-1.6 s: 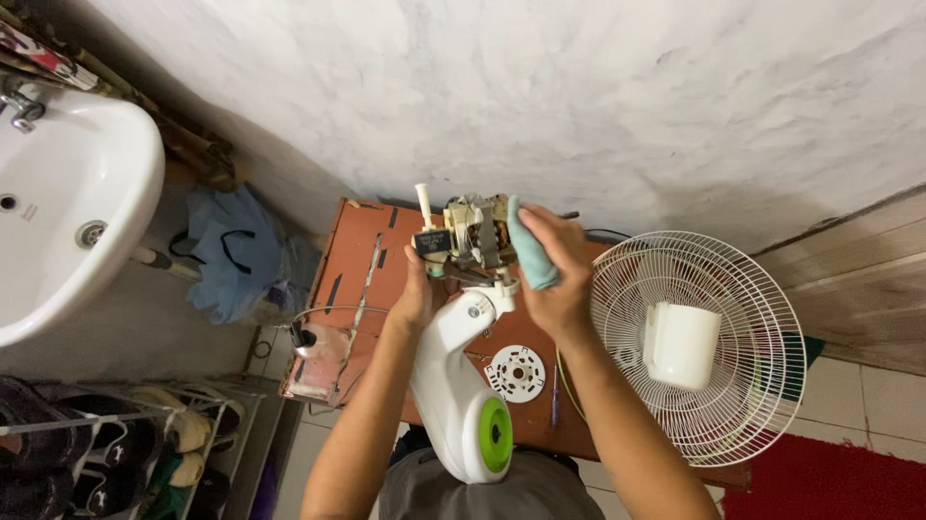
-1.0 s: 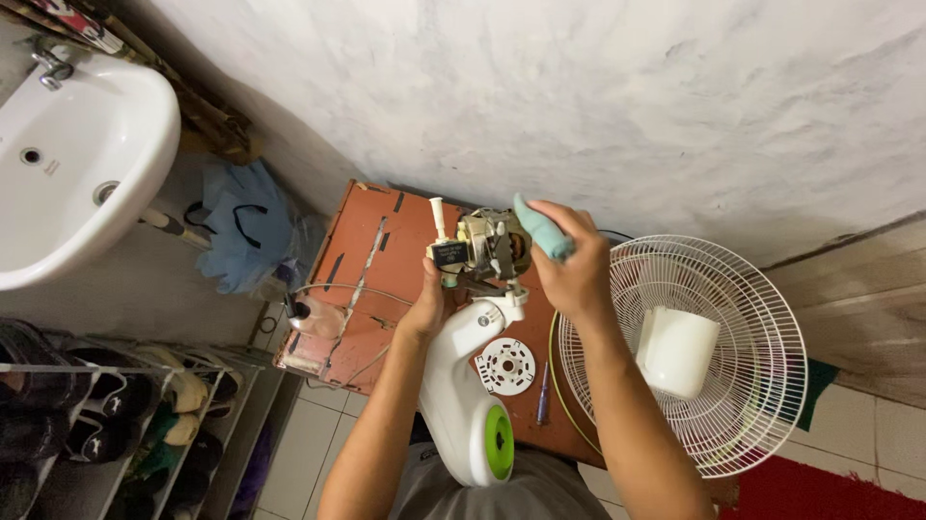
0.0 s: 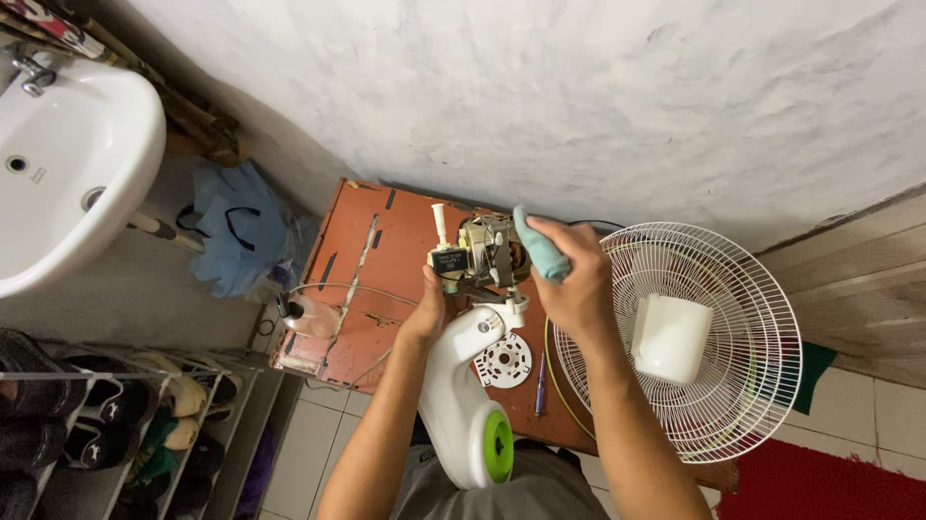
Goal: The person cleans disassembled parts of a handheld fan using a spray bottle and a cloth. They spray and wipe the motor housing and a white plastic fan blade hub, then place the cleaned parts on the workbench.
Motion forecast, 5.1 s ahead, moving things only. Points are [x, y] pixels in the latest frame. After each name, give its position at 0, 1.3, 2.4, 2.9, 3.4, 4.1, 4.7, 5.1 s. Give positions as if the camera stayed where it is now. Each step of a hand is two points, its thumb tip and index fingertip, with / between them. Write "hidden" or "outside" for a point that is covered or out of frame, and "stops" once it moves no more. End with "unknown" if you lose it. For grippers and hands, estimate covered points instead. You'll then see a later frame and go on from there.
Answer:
fan motor with white and green neck: [467, 335] [421, 293] [374, 273] [357, 267] [359, 268] [362, 273] [361, 277] [349, 285]
light teal cloth: [541, 247] [509, 246] [412, 242] [427, 230] [418, 262] [392, 240] [385, 247] [367, 261]
left hand: [425, 269]/[489, 266] [384, 217]/[441, 213] [369, 199]/[416, 209] [355, 192]/[411, 207] [360, 193]/[416, 212] [371, 195]/[419, 211] [368, 200]/[411, 202] [363, 205]/[410, 212]
right hand: [535, 257]/[531, 218] [490, 253]/[494, 226] [412, 244]/[412, 218] [422, 243]/[419, 207] [414, 297]/[406, 253] [391, 269]/[377, 229] [384, 263]/[373, 228] [359, 268]/[356, 237]

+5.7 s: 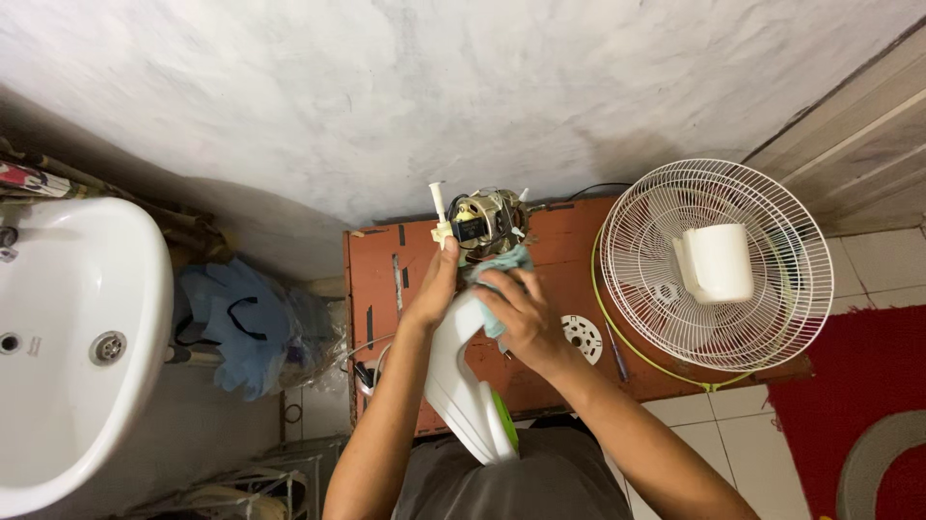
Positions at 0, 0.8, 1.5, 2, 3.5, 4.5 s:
fan motor with white and green neck: [462, 318] [479, 313] [556, 300] [602, 295] [621, 290] [630, 293]
light teal cloth: [498, 280] [566, 277] [623, 242] [671, 243] [736, 213] [714, 207]
left hand: [447, 238]/[475, 233] [463, 238]/[500, 239] [527, 230]/[558, 223] [580, 227]/[585, 206] [588, 231]/[595, 208] [611, 235]/[610, 215]
right hand: [489, 309]/[474, 291] [558, 283]/[565, 253] [615, 251]/[606, 233] [652, 234]/[653, 223] [723, 217]/[730, 194] [707, 217]/[707, 185]

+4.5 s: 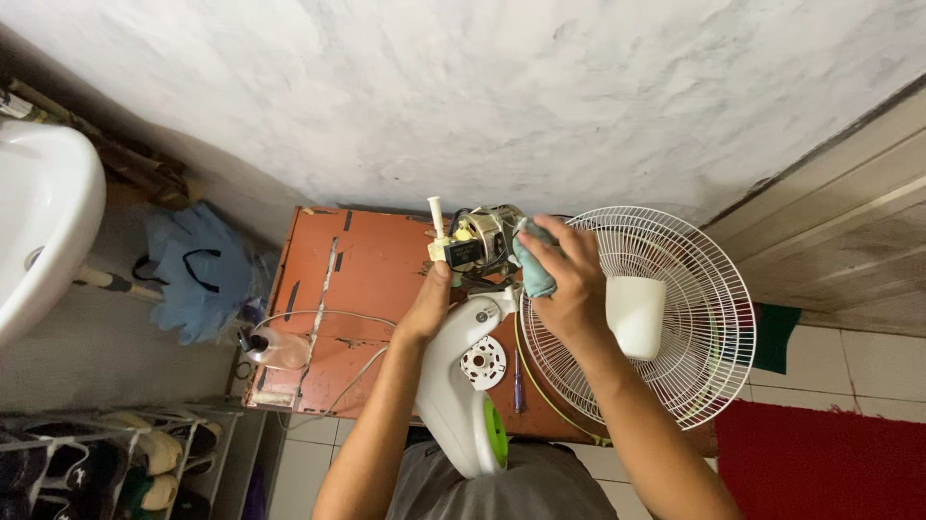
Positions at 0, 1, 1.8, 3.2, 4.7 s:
fan motor with white and green neck: [463, 326] [443, 317] [389, 317] [394, 310] [393, 319]
light teal cloth: [532, 260] [513, 305] [460, 307] [450, 314] [466, 320]
left hand: [441, 265]/[477, 249] [473, 267]/[461, 234] [423, 280]/[411, 254] [427, 291]/[434, 275] [438, 307]/[400, 266]
right hand: [532, 269]/[521, 237] [504, 317]/[501, 288] [457, 314]/[461, 295] [444, 324]/[451, 306] [462, 326]/[468, 307]

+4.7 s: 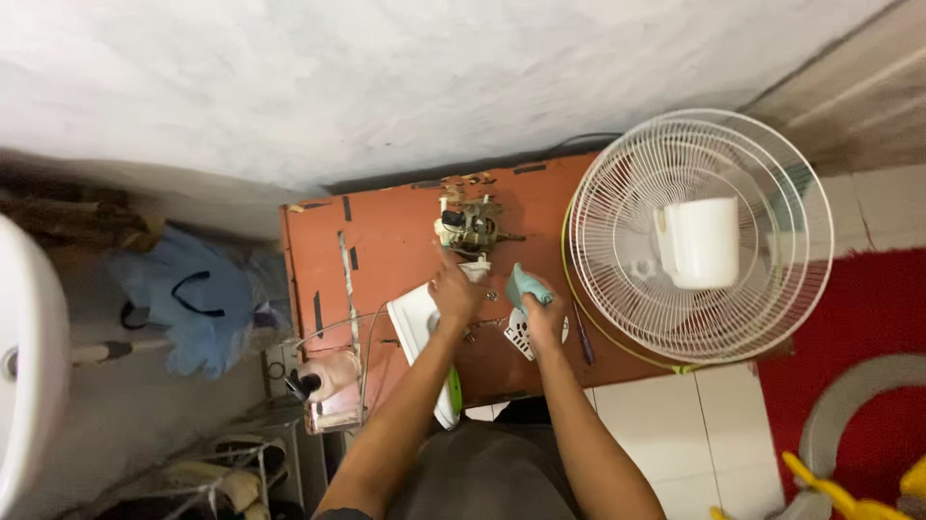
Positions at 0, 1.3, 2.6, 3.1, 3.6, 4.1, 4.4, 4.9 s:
fan motor with white and green neck: [441, 306] [432, 293] [417, 264] [408, 268] [397, 265] [401, 264] [401, 263] [396, 282]
light teal cloth: [525, 287] [553, 266] [536, 237] [529, 235] [542, 232] [546, 240] [549, 241] [554, 233]
left hand: [486, 279]/[431, 245] [487, 257]/[455, 221] [460, 226]/[460, 189] [462, 233]/[452, 190] [458, 236]/[454, 201] [454, 229]/[450, 187] [459, 232]/[450, 198] [463, 232]/[450, 203]
right hand: [524, 295]/[524, 272] [542, 276]/[530, 255] [539, 265]/[535, 243] [534, 262]/[531, 241] [541, 258]/[540, 237] [540, 261]/[537, 240] [542, 260]/[536, 239] [548, 256]/[543, 235]

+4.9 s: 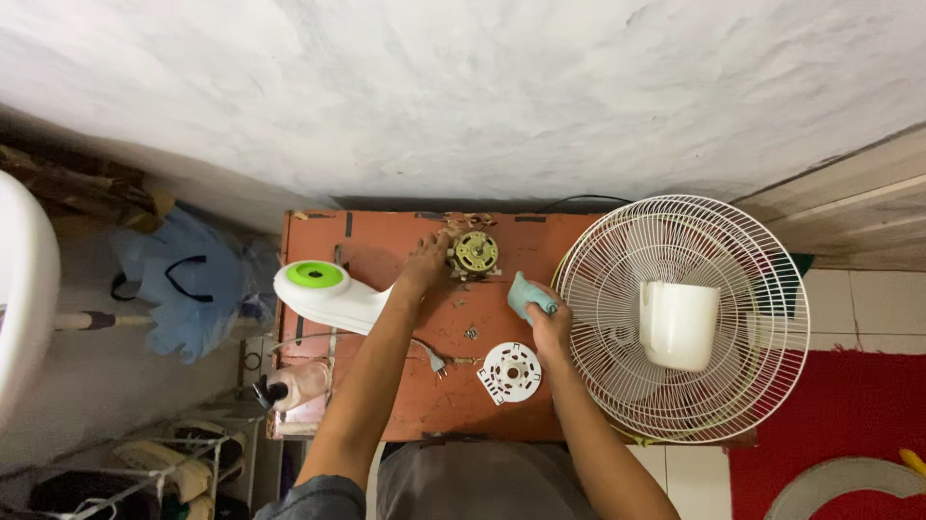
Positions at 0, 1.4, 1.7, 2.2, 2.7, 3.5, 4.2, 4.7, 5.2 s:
fan motor with white and green neck: [382, 303] [399, 304] [409, 290] stops
light teal cloth: [530, 296] [532, 316] [485, 359] [411, 400] stops
white perforated plastic disc: [511, 373] [511, 373] [511, 373] [511, 373] [518, 383] [412, 419] [155, 419] [308, 355] [368, 375]
clear spray bottle with black nozzle: [297, 384] [297, 384] [297, 384] [297, 384] [297, 384] [297, 384] [289, 360] [328, 478] [401, 474]
left hand: [453, 269]/[446, 238] [457, 296]/[443, 260] [425, 368]/[414, 342] [385, 445]/[376, 426] [428, 432]/[427, 414] [410, 420]/[417, 404] [160, 437]/[174, 418] [284, 369]/[317, 354] [335, 384]/[366, 363]
right hand: [529, 309]/[528, 287] [534, 329]/[534, 306] [483, 373]/[480, 349] [431, 434]/[404, 399] [515, 396]/[529, 372] [420, 429]/[416, 406] [276, 377]/[279, 335] [299, 465]/[301, 424] [386, 452]/[385, 415]

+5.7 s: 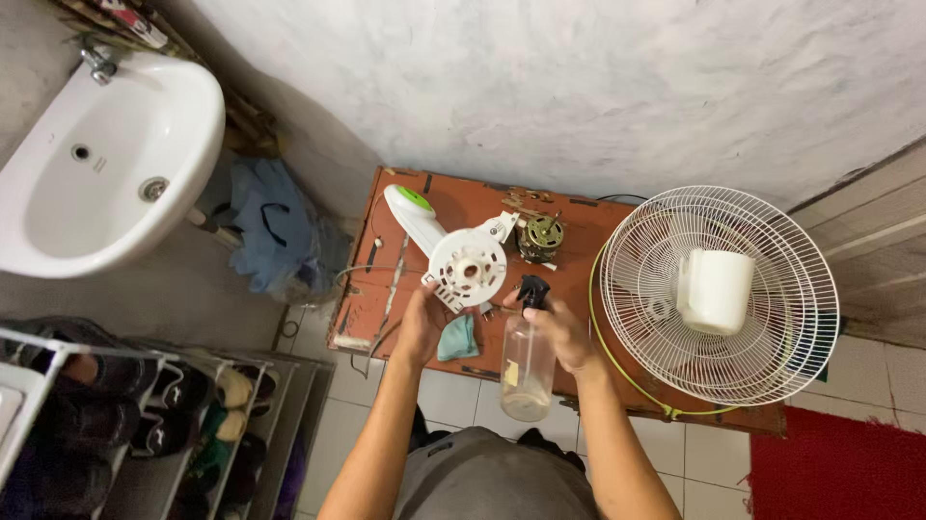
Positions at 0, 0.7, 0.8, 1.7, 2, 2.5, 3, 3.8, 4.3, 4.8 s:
light teal cloth: [459, 338] [459, 338] [459, 338] [459, 338] [459, 338] [459, 338] [461, 318] [476, 265] [442, 248] [433, 260]
white perforated plastic disc: [467, 269] [492, 271] [498, 276] [470, 295] [461, 289] [431, 276] [417, 273] [452, 273] [440, 267] [428, 264]
clear spray bottle with black nozzle: [528, 355] [604, 372] [613, 382] [586, 315] [572, 312] [530, 293] stops
left hand: [431, 283]/[454, 272] [470, 292]/[489, 279] [477, 296]/[491, 279] [455, 314]/[466, 306] [441, 303]/[454, 295] [399, 279]/[413, 272] [376, 276]/[389, 269] [400, 253]/[418, 238] [390, 246]/[410, 239] [377, 244]/[396, 232]
right hand: [529, 315]/[510, 302] [589, 333]/[568, 316] [590, 342]/[568, 326] [565, 311]/[587, 289] [559, 306]/[586, 287] [492, 343]/[503, 337] [458, 319]/[473, 311] [484, 257]/[500, 259] [444, 249]/[451, 238] [434, 261]/[462, 243]

